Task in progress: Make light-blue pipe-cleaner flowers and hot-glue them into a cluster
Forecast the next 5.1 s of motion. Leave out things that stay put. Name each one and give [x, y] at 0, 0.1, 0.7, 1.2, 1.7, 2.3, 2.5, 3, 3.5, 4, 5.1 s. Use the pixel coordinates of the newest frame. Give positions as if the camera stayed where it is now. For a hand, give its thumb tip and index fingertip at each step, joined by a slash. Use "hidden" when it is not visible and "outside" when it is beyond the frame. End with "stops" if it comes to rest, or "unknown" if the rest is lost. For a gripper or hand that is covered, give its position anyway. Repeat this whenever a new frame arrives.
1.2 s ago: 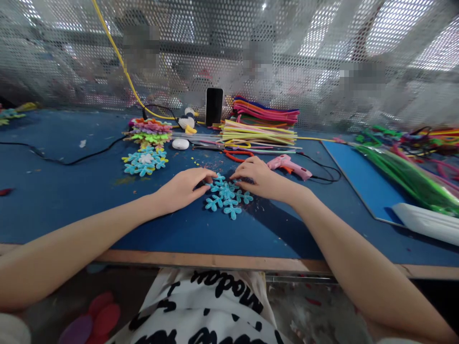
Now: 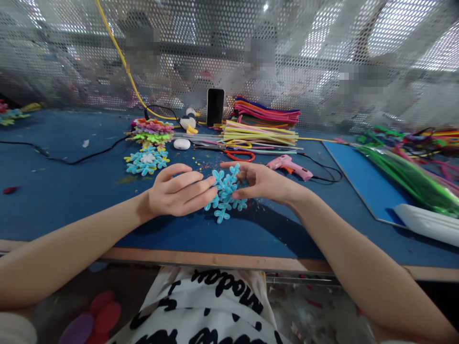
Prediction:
light-blue pipe-cleaner flower cluster: [225, 193] [225, 194] [221, 178] [215, 171] [212, 167] [221, 179] [225, 180] [219, 174] [218, 174] stops
left hand: [211, 189]/[217, 195] [209, 187]/[220, 192] [226, 186]/[216, 167] [213, 170]/[212, 159] [209, 167]/[206, 156] [217, 183]/[209, 154] [209, 164]/[211, 170] [218, 176]/[210, 164] [219, 181]/[210, 168] [221, 191]/[211, 180] [219, 183]/[211, 182]
right hand: [232, 199]/[219, 167] [230, 198]/[218, 168] [221, 182]/[224, 159] [240, 156]/[235, 176] [264, 135]/[260, 156] [229, 182]/[225, 177] [235, 182]/[226, 178] [233, 170]/[225, 162] [222, 177]/[226, 181] stops

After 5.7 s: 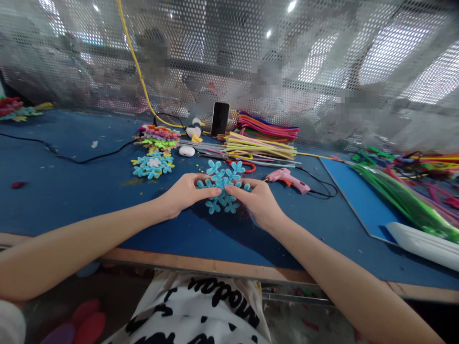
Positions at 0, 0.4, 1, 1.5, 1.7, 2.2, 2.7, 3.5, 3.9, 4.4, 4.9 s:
light-blue pipe-cleaner flower cluster: [223, 185] [215, 181] [211, 172] [213, 174] [213, 175] [214, 176] [214, 176] [214, 178] [214, 179] [223, 182] [224, 182]
left hand: [222, 193]/[215, 188] [219, 184]/[208, 186] [209, 171]/[199, 178] [211, 173]/[202, 179] [212, 174]/[201, 181] [212, 174]/[203, 182] [212, 175]/[203, 182] [212, 176]/[198, 183] [213, 177]/[199, 184] [223, 188]/[215, 190] [220, 184]/[211, 188]
right hand: [224, 186]/[227, 190] [229, 179]/[228, 178] [243, 171]/[243, 174] [252, 187]/[254, 189] [256, 189]/[257, 193] [261, 198]/[262, 203] [263, 209]/[265, 210] [258, 191]/[264, 175] [259, 188]/[263, 173] [225, 186]/[229, 190] [224, 189]/[225, 191]

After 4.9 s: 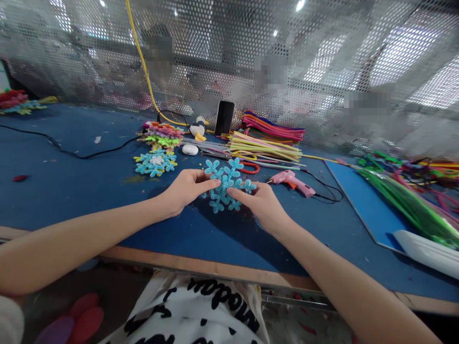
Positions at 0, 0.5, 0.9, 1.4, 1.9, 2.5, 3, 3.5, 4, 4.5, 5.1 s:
light-blue pipe-cleaner flower cluster: [227, 183] [229, 179] [230, 180] [227, 187] [226, 193] [228, 187] [226, 183] [223, 179] [224, 180] [225, 183] [222, 191]
left hand: [224, 184]/[214, 188] [225, 187]/[218, 188] [228, 192]/[221, 190] [227, 192]/[222, 190] [225, 194]/[217, 194] [227, 193]/[218, 195] [225, 189]/[217, 189] [224, 189]/[216, 189] [227, 197]/[221, 194] [226, 190]/[215, 190] [225, 196]/[213, 196]
right hand: [227, 190]/[229, 191] [226, 189]/[225, 186] [227, 190]/[229, 191] [230, 187]/[232, 192] [228, 189]/[229, 190] [232, 183]/[233, 187] [232, 185]/[235, 192] [227, 188]/[228, 192] [226, 189]/[227, 192] [233, 181]/[232, 190] [225, 189]/[232, 198]

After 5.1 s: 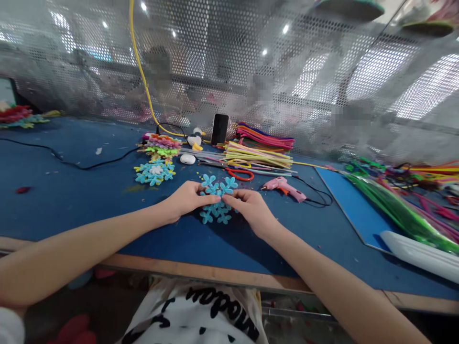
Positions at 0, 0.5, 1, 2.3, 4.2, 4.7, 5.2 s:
light-blue pipe-cleaner flower cluster: [218, 198] [221, 194] [218, 193] [213, 191] [156, 167] stops
left hand: [221, 202]/[210, 203] [220, 195]/[213, 197] [216, 189]/[208, 193] [218, 193]/[212, 183] [161, 164]/[152, 153] [200, 192]/[197, 196] [201, 192]/[196, 197]
right hand: [221, 196]/[228, 205] [226, 191]/[228, 199] [244, 191]/[248, 176] [243, 199]/[239, 180] [242, 202]/[227, 188] [254, 158]/[254, 158] [254, 160]/[257, 154]

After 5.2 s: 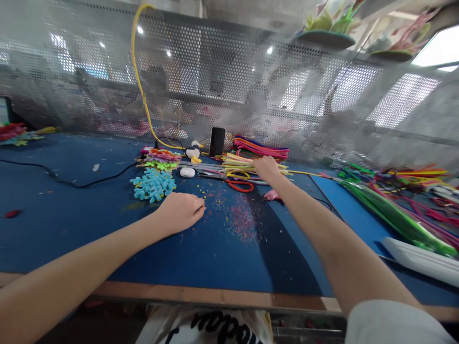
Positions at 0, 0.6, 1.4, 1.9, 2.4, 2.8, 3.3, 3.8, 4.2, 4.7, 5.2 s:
pale yellow pipe cleaner: [247, 162] [230, 155] [210, 183] [207, 187] [229, 207] [238, 191] [242, 188] [242, 187] [245, 187] [250, 182] [248, 188]
pink hot glue gun: [273, 195] [273, 195] [273, 195] [283, 192] [286, 197] stops
left hand: [202, 207]/[197, 211] [194, 199]/[196, 200] [206, 189]/[208, 192] [205, 192]/[207, 192] [227, 208]/[225, 215] [220, 192]/[221, 204] [229, 201]/[228, 206] [232, 211]/[231, 211] [232, 209]/[231, 210] [235, 210]/[232, 214] [239, 215]/[233, 197]
right hand: [252, 170]/[254, 164] [238, 158]/[233, 159] [288, 179]/[291, 186] [284, 195]/[294, 196] [240, 205]/[236, 203] [253, 194]/[252, 200] [251, 194]/[249, 201] [249, 195]/[248, 200] [251, 195]/[250, 199] [245, 203]/[242, 203] [233, 213]/[230, 216]

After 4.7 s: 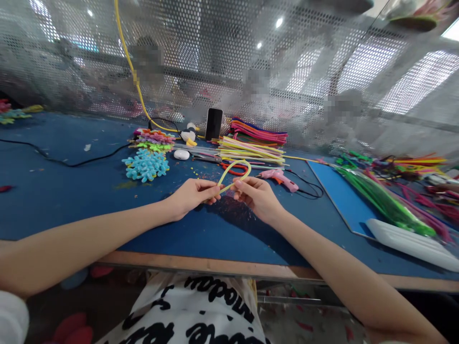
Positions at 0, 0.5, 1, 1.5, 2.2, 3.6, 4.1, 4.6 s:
pale yellow pipe cleaner: [242, 161] [240, 168] [253, 176] [268, 180] [275, 175] [269, 160] [277, 172] [282, 169]
left hand: [225, 189]/[223, 194] [229, 193]/[225, 178] [229, 196]/[229, 192] [228, 201]/[225, 203] [223, 192]/[221, 197] [221, 187]/[217, 189] [221, 191]/[219, 194] [222, 191]/[218, 194]
right hand: [235, 182]/[234, 183] [224, 191]/[221, 195] [225, 189]/[224, 192] [224, 199]/[224, 193] [229, 189]/[231, 185] [235, 197]/[227, 177] [237, 198]/[230, 179] [245, 203]/[231, 176]

